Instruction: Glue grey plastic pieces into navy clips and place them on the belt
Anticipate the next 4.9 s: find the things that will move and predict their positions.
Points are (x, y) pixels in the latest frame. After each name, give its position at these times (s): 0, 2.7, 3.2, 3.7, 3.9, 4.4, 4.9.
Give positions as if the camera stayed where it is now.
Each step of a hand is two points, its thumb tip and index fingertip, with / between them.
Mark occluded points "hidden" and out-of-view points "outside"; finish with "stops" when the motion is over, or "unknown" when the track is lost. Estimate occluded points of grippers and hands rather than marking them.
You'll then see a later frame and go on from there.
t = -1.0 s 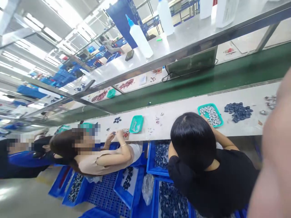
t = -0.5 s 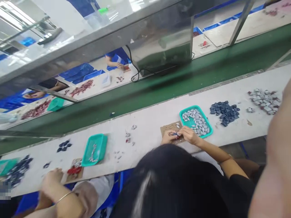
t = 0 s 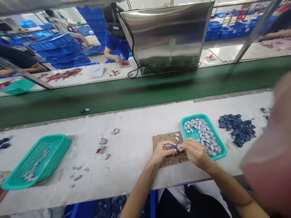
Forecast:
navy plastic clip: (174, 147) (130, 132) stops
grey plastic piece: (180, 148) (130, 128) stops
navy plastic clip: hidden hidden hidden hidden outside (152, 141) (165, 141)
grey plastic piece: hidden hidden hidden hidden (199, 133) (193, 136) (187, 141)
right hand: (179, 150)/(178, 141) (198, 126)/(200, 123) (197, 135)/(200, 135) (199, 136)/(199, 138) (198, 134)/(198, 134) (189, 139)/(192, 133) (185, 143)/(186, 138)

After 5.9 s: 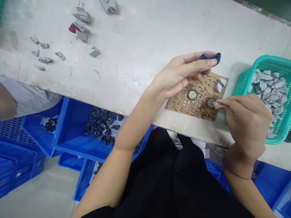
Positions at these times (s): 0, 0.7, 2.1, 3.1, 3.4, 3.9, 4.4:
navy plastic clip: (211, 58) (214, 70) (238, 103) (243, 104) (250, 87) (241, 31) outside
grey plastic piece: (216, 104) (213, 104) (248, 110) (259, 111) (259, 89) (254, 30) outside
left hand: (208, 64)/(217, 59) (217, 73)/(219, 71) (242, 114)/(239, 104) (236, 112)/(225, 103) (233, 89)/(225, 82) (214, 34)/(205, 29) outside
right hand: (224, 103)/(217, 106) (216, 102)/(214, 106) (248, 105)/(253, 107) (248, 107)/(238, 105) (251, 100)/(256, 84) (237, 102)/(232, 110) (236, 103)/(228, 108)

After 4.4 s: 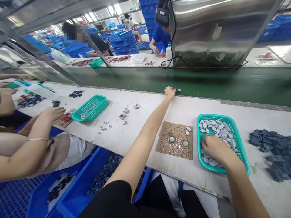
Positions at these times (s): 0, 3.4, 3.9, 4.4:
navy plastic clip: (176, 90) hidden (139, 87) (139, 87)
grey plastic piece: (180, 90) hidden (142, 87) (142, 87)
navy plastic clip: hidden hidden (147, 128) (173, 118)
grey plastic piece: hidden hidden (209, 127) (204, 130)
right hand: (206, 141)/(206, 147) (212, 138)/(205, 138) (205, 129)/(203, 126) (201, 134)/(201, 129)

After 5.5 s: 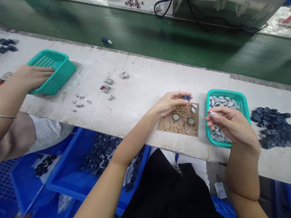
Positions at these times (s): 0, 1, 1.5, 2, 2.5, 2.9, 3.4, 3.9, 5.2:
navy plastic clip: (187, 98) (181, 88) (187, 90) (189, 96) (199, 113) (200, 115) (200, 118) (194, 107) (177, 51)
grey plastic piece: (212, 114) (193, 122) (191, 122) (200, 116) (213, 115) (209, 118) (207, 118) (200, 103) (181, 53)
left hand: (190, 103)/(191, 97) (180, 88)/(183, 82) (183, 92)/(188, 86) (189, 95)/(192, 95) (201, 114)/(201, 111) (203, 119)/(202, 114) (204, 122)/(203, 116) (197, 107)/(199, 107) (176, 52)/(174, 52)
right hand: (210, 114)/(206, 113) (196, 120)/(193, 123) (194, 120)/(192, 123) (202, 113)/(197, 115) (218, 111)/(213, 111) (213, 112)/(210, 114) (213, 114)/(205, 115) (220, 107)/(219, 101) unknown

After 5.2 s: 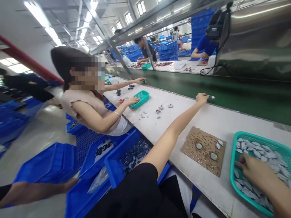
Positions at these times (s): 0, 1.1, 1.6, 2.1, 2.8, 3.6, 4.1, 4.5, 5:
navy plastic clip: hidden hidden hidden hidden (183, 142) (203, 129) (204, 128) (204, 127) (207, 134)
grey plastic piece: hidden (248, 150) (253, 151) (254, 152) (228, 150) (217, 151) (215, 154) (215, 155) (215, 152)
left hand: (209, 96)/(208, 96) (145, 181)/(145, 182) (145, 200)/(146, 200) unknown

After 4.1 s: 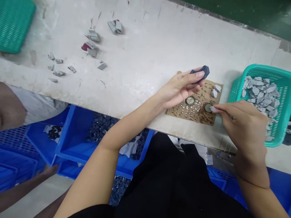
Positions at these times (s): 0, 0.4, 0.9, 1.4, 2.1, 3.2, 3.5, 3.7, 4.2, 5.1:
navy plastic clip: (201, 73) (203, 72) (207, 84) (212, 102) (214, 105) (211, 110) (210, 105) (207, 90) (198, 64) outside
grey plastic piece: (213, 109) (211, 109) (214, 107) (236, 109) (229, 112) (222, 114) (223, 110) (218, 92) (207, 65) (227, 2)
left hand: (202, 73)/(204, 71) (205, 74)/(211, 70) (209, 85)/(213, 82) (220, 107)/(216, 102) (221, 114)/(218, 105) (220, 119)/(213, 111) (220, 114)/(213, 107) (217, 94)/(212, 92) (203, 64)/(198, 56) outside
right hand: (221, 108)/(214, 109) (218, 108)/(212, 110) (220, 105)/(215, 107) (240, 106)/(233, 108) (241, 108)/(226, 116) (235, 110)/(223, 114) (229, 108)/(224, 111) (236, 103)/(249, 88) (231, 112)/(227, 115) (231, 114)/(224, 115)

